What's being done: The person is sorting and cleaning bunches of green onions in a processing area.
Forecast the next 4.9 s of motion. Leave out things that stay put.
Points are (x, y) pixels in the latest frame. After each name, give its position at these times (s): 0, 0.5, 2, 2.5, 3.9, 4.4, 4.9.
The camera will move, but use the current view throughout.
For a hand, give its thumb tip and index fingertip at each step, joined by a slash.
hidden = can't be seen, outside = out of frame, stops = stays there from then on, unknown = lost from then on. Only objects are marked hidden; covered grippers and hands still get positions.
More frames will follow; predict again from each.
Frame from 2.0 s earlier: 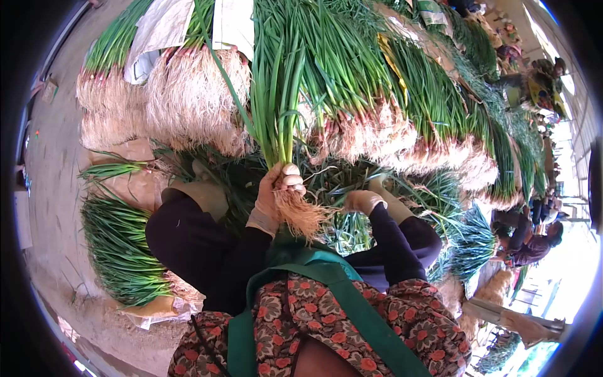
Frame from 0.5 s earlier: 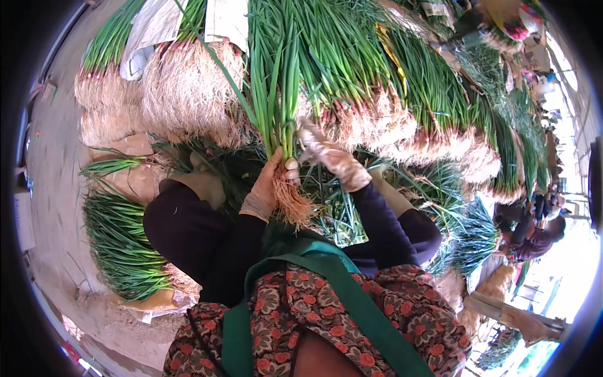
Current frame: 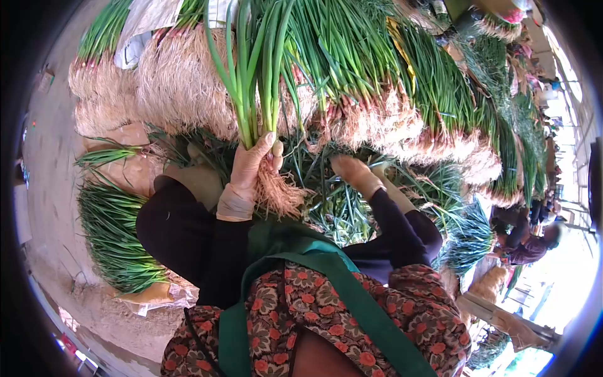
bunch of green onions: (257, 102) (271, 107) (272, 102) (277, 109) (283, 107) (280, 107) (277, 104)
left hand: (269, 136)/(275, 141) (286, 153)/(287, 152) (290, 145)/(298, 144) (297, 154)/(299, 154) (299, 156)/(302, 154) (299, 152)/(296, 156) (292, 151)/(296, 146)
right hand: (338, 172)/(338, 168) (292, 135)/(293, 132) (306, 133)/(309, 130) (299, 140)/(295, 145) (316, 140)/(312, 138) (317, 172)/(319, 172) (307, 120)/(305, 118)

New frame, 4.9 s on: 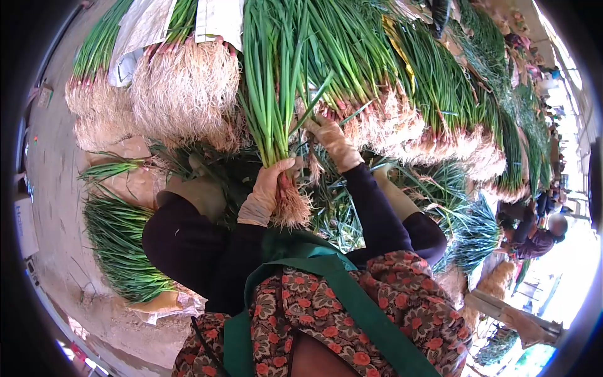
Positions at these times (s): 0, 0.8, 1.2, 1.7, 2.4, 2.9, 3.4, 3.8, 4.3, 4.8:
bunch of green onions: (272, 115) (284, 121) (293, 129) (282, 119) (270, 113) (269, 115) (265, 123) (268, 110) (276, 117) (278, 121)
left hand: (290, 162)/(294, 157) (300, 171)/(302, 169) (312, 183)/(309, 188) (300, 168)/(299, 166) (280, 161)/(290, 162) (269, 162)/(289, 163) (287, 177)/(298, 155) (290, 154)/(299, 148) (292, 159)/(302, 154) (287, 161)/(297, 160)
right hand: (305, 129)/(303, 126) (316, 148)/(313, 146) (328, 176)/(328, 176) (337, 168)/(332, 158) (345, 181)/(339, 173) (302, 168)/(296, 172) (394, 164)/(387, 158) (335, 120)/(349, 105) (317, 163)/(313, 165) (317, 154)/(321, 155)

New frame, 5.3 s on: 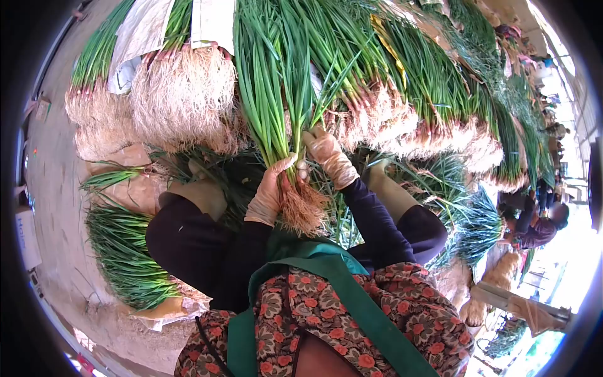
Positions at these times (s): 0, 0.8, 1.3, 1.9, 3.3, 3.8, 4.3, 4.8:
bunch of green onions: (275, 119) (277, 120) (278, 119) (283, 120) (265, 114) (270, 111) (279, 95) (279, 103)
left hand: (289, 158)/(297, 156) (293, 162)/(300, 155) (299, 164)/(304, 161) (291, 161)/(301, 161) (279, 149)/(294, 141) (280, 148)/(302, 147) (298, 155)/(307, 155) (301, 159)/(308, 161)
right hand: (310, 138)/(312, 139) (327, 132)/(322, 134) (312, 149)/(313, 149) (305, 129)/(305, 133) (305, 155)/(302, 149) (322, 178)/(317, 175) (312, 186)/(312, 178) (322, 149)/(316, 147)

